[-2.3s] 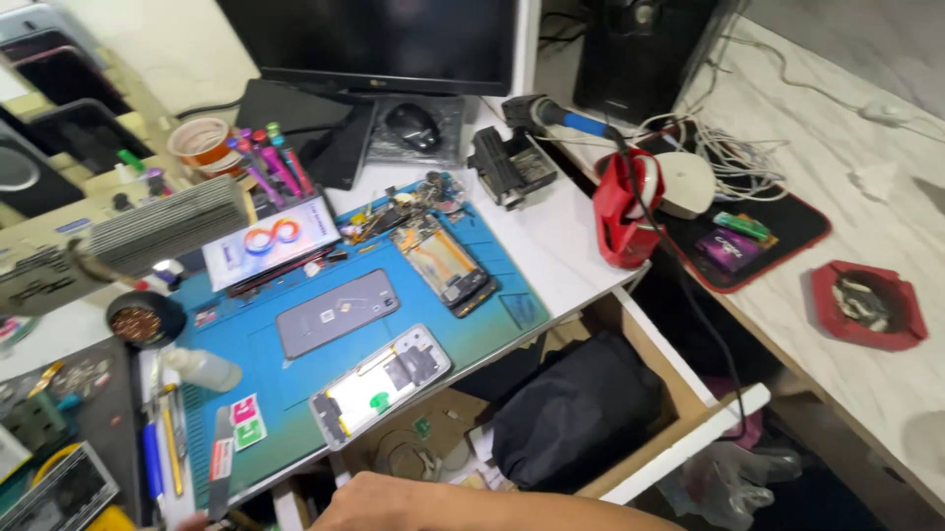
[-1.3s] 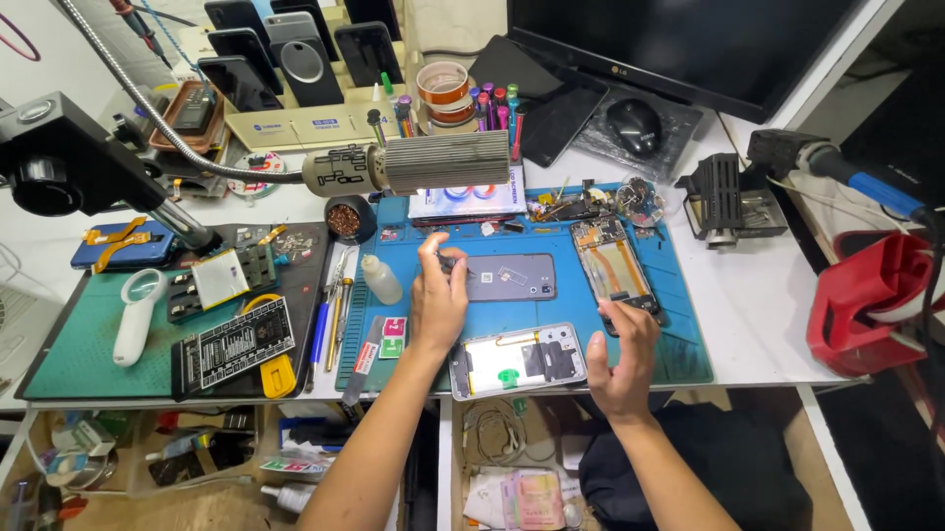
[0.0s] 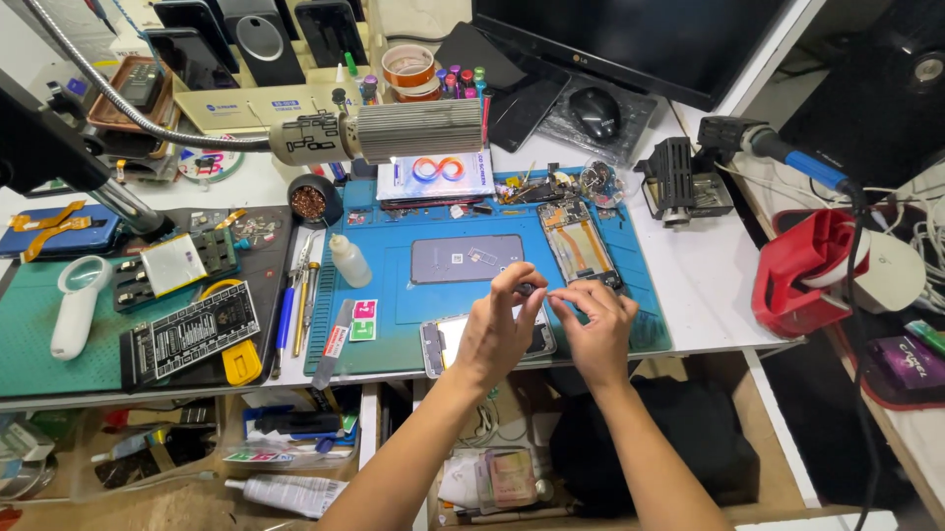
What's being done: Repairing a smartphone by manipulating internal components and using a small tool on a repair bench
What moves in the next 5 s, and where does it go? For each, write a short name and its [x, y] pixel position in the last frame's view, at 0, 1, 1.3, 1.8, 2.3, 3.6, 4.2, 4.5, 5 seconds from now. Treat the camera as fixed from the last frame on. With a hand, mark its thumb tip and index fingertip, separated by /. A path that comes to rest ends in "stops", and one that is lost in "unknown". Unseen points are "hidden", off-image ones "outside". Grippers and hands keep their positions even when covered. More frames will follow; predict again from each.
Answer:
small dark precision screwdriver: [526, 291] [444, 324] [487, 333] [490, 335] [513, 322] [499, 325] [496, 326] [494, 320] [384, 328]
left hand: [540, 292]/[527, 269] [459, 327]/[413, 305] [509, 336]/[470, 311] [509, 338]/[471, 313] [532, 326]/[504, 300] [519, 327]/[484, 296] [516, 328]/[484, 300] [513, 322]/[481, 296] [404, 330]/[382, 300]
right hand: [550, 301]/[552, 297] [575, 299]/[567, 305] [549, 313]/[540, 349] [550, 313]/[544, 348] [560, 304]/[554, 336] [562, 310]/[559, 348] [552, 310]/[550, 347] [566, 306]/[538, 310] [468, 368]/[449, 345]

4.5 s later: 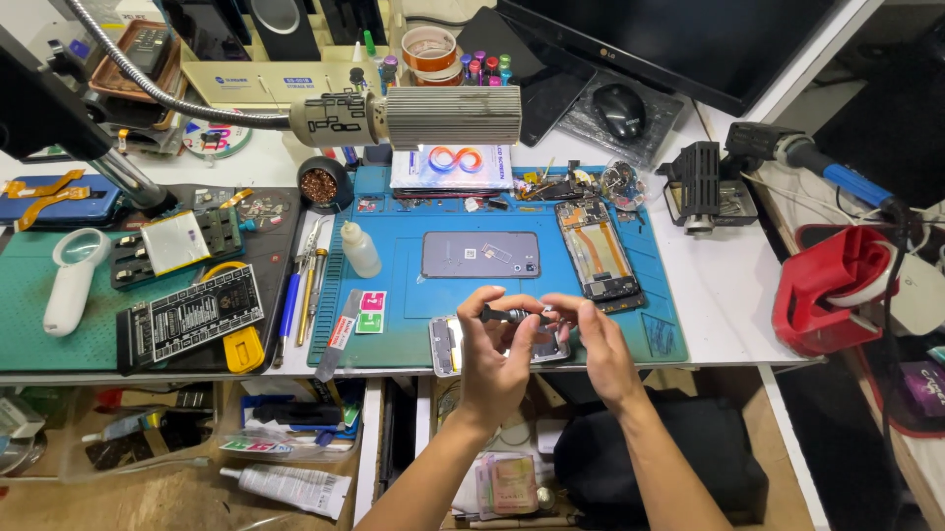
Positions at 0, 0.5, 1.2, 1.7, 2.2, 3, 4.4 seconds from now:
small dark precision screwdriver: [512, 314] [397, 316] [422, 314] [423, 311] [421, 308] [432, 321] [447, 340]
left hand: [532, 318]/[500, 289] [416, 319]/[397, 287] [436, 319]/[424, 287] [436, 319]/[425, 287] [436, 319]/[421, 285] [452, 325]/[418, 289] [470, 341]/[442, 319]
right hand: [587, 303]/[555, 306] [481, 362]/[461, 338] [478, 369]/[455, 348] [479, 369]/[455, 348] [478, 369]/[454, 348] [484, 359]/[484, 355] [484, 364]/[490, 323]

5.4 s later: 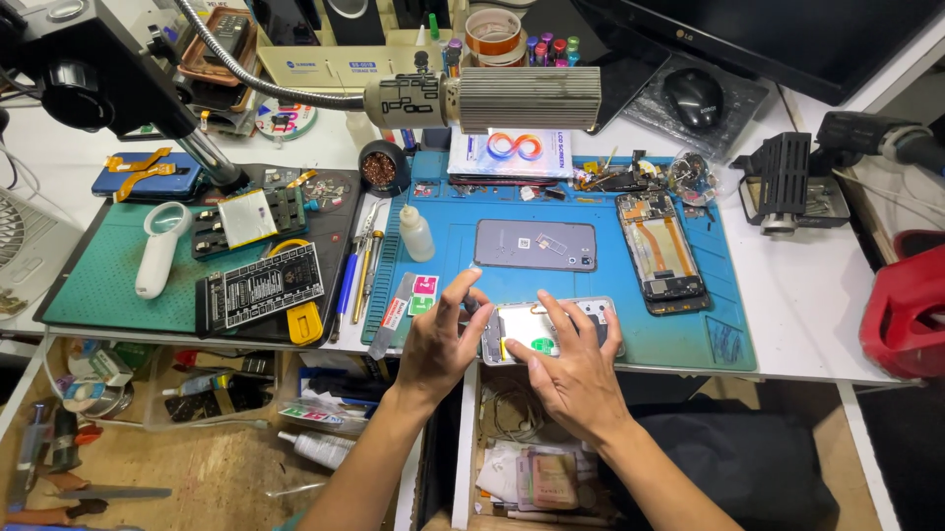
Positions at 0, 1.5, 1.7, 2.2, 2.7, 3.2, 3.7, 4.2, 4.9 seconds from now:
small dark precision screwdriver: [471, 304] [488, 306] [486, 301] [493, 320] [484, 305] [486, 310] [488, 302] [457, 245] [477, 275]
left hand: [486, 309]/[473, 277] [510, 304]/[507, 284] [508, 313]/[500, 274] [504, 320]/[516, 293] [512, 310]/[497, 273] [491, 313]/[500, 286] [499, 302]/[498, 267] [476, 252]/[459, 224] [489, 272]/[459, 245]
right hand: [532, 361]/[506, 346] [516, 365]/[509, 356] [514, 366]/[507, 355] [517, 368]/[507, 353] [519, 363]/[509, 355] [519, 365]/[508, 355] [521, 365]/[508, 356] [529, 379]/[507, 351] [555, 347]/[554, 322]

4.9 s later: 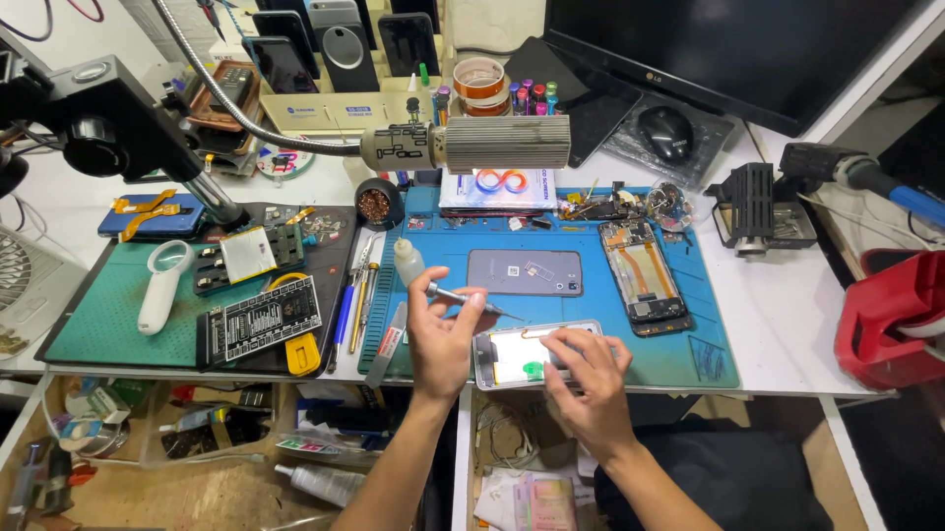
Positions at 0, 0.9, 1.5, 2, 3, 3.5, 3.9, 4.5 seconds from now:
small dark precision screwdriver: [467, 301] [485, 355] [509, 371] [508, 373] [508, 364] [465, 343] [466, 345] [472, 335]
left hand: [478, 297]/[450, 273] [508, 362]/[476, 335] [532, 379]/[504, 361] [526, 381]/[500, 363] [528, 369]/[506, 351] [477, 355]/[467, 321] [479, 354]/[469, 320] [497, 344]/[484, 306]
right hand: [544, 368]/[542, 343] [535, 369]/[538, 362] [535, 371]/[538, 364] [533, 372]/[536, 367] [533, 373]/[535, 350] [529, 385]/[511, 384] stops

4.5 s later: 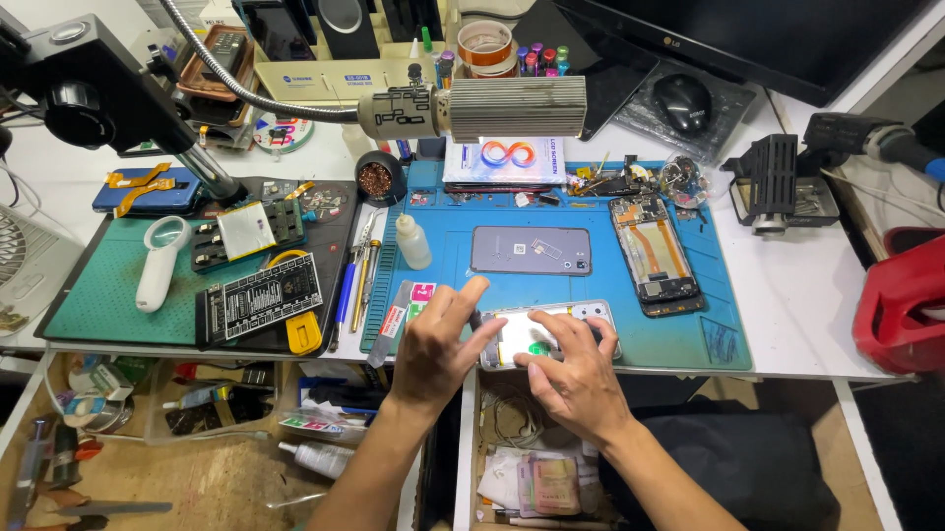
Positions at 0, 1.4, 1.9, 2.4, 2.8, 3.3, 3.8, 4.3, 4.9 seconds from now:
small dark precision screwdriver: [475, 317] [464, 307] [480, 342] [476, 335] [474, 320] [474, 318] [482, 320] [471, 282] [458, 236]
left hand: [500, 326]/[487, 286] [492, 320]/[473, 282] [485, 342]/[503, 316] [486, 342]/[488, 308] [498, 324]/[485, 287] [483, 331]/[488, 294] [494, 321]/[492, 292] [480, 293]/[472, 255] [469, 237]/[460, 217]

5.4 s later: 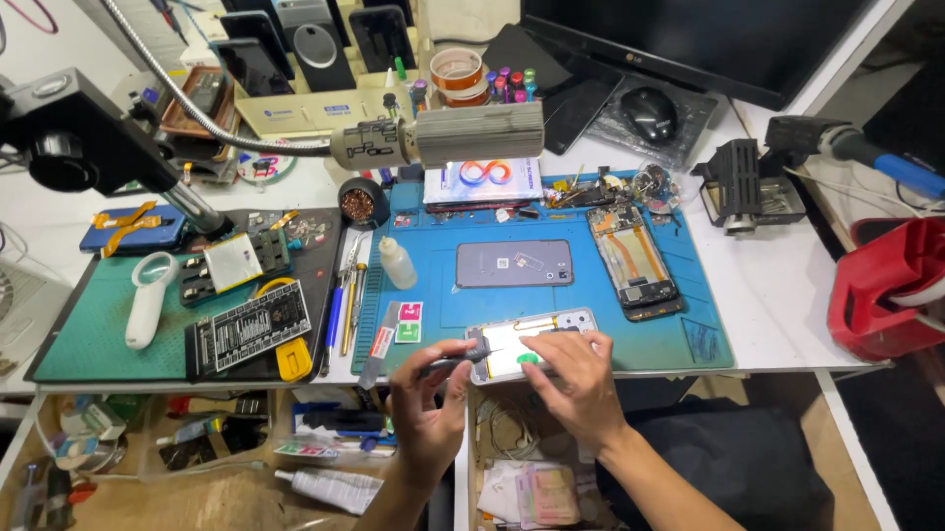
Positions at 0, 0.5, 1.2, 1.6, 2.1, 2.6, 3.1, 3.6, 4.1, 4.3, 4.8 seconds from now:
small dark precision screwdriver: [461, 358] [494, 374] [499, 374] [504, 380] [502, 379] [498, 369] [470, 329] [462, 300] [467, 301] [467, 300] [471, 293]
left hand: [468, 370]/[439, 351] [502, 388]/[477, 376] [506, 387]/[472, 371] [507, 392]/[474, 381] [510, 392]/[478, 376] [502, 380]/[477, 357] [479, 338]/[453, 307] [471, 308]/[468, 269] [474, 306]/[474, 268] [473, 306]/[475, 269] [491, 290]/[480, 256]
right hand: [521, 367]/[522, 342] [522, 363]/[523, 353] [554, 353]/[541, 376] [551, 360]/[540, 382] [549, 360]/[541, 382] [547, 356]/[541, 377] [569, 350]/[530, 323] [523, 374]/[499, 369] [523, 373]/[498, 370] [524, 373]/[498, 369] [516, 390]/[488, 364]

